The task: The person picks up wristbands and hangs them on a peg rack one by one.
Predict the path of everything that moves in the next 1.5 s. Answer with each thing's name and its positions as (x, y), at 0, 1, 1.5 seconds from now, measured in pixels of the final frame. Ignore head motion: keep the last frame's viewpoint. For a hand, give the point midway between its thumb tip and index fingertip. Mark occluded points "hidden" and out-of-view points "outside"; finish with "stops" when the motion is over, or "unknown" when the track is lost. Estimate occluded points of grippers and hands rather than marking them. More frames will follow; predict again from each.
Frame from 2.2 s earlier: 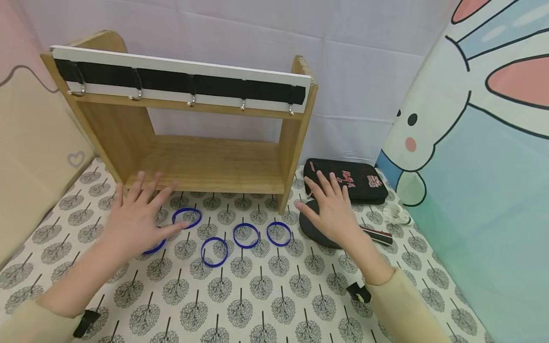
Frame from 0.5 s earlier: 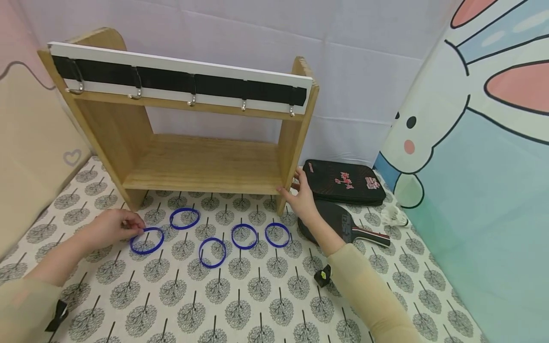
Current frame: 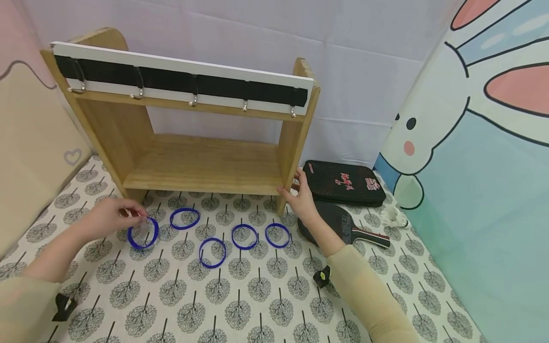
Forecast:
blue wristband: (143, 233) (126, 169) (89, 124)
left hand: (142, 220) (114, 155) (69, 98)

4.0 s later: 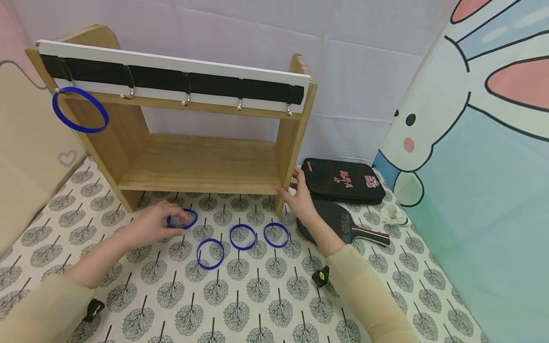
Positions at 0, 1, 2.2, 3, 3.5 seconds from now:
blue wristband: (182, 219) (181, 220) (184, 207) (162, 171) (130, 123)
left hand: (187, 228) (179, 232) (179, 208) (150, 163) (110, 103)

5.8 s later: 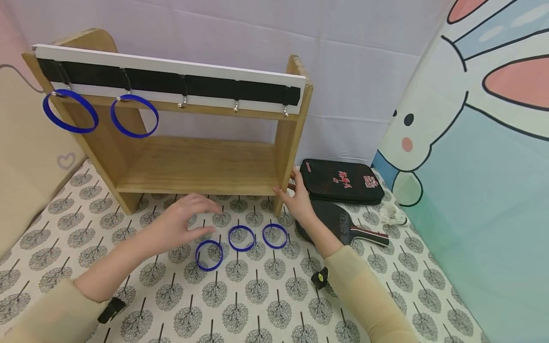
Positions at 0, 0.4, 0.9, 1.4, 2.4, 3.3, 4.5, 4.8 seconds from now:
blue wristband: (209, 255) (209, 255) (209, 255) (209, 255) (213, 236) (218, 187) (186, 119) (186, 120)
left hand: (216, 223) (215, 242) (207, 245) (207, 243) (212, 229) (199, 179) (162, 118) (161, 123)

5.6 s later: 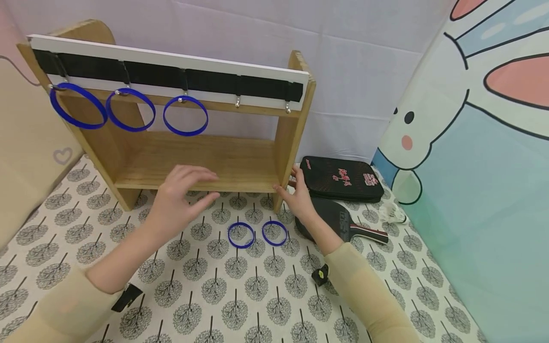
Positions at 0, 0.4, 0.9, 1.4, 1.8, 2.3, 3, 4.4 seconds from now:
blue wristband: (241, 234) (241, 234) (241, 234) (241, 235) (241, 232) (243, 232) (238, 212) (230, 119)
left hand: (215, 188) (232, 222) (232, 239) (230, 244) (232, 240) (242, 236) (242, 205) (229, 101)

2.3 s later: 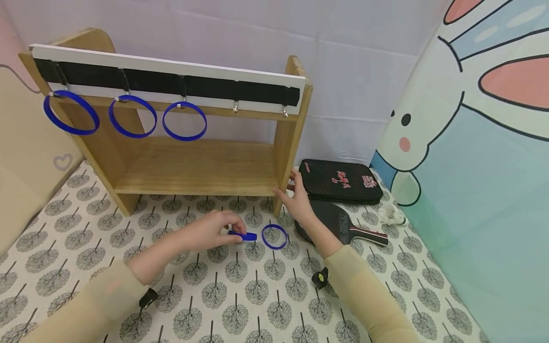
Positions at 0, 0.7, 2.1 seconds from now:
blue wristband: (243, 235) (237, 215) (228, 124)
left hand: (241, 239) (241, 209) (227, 106)

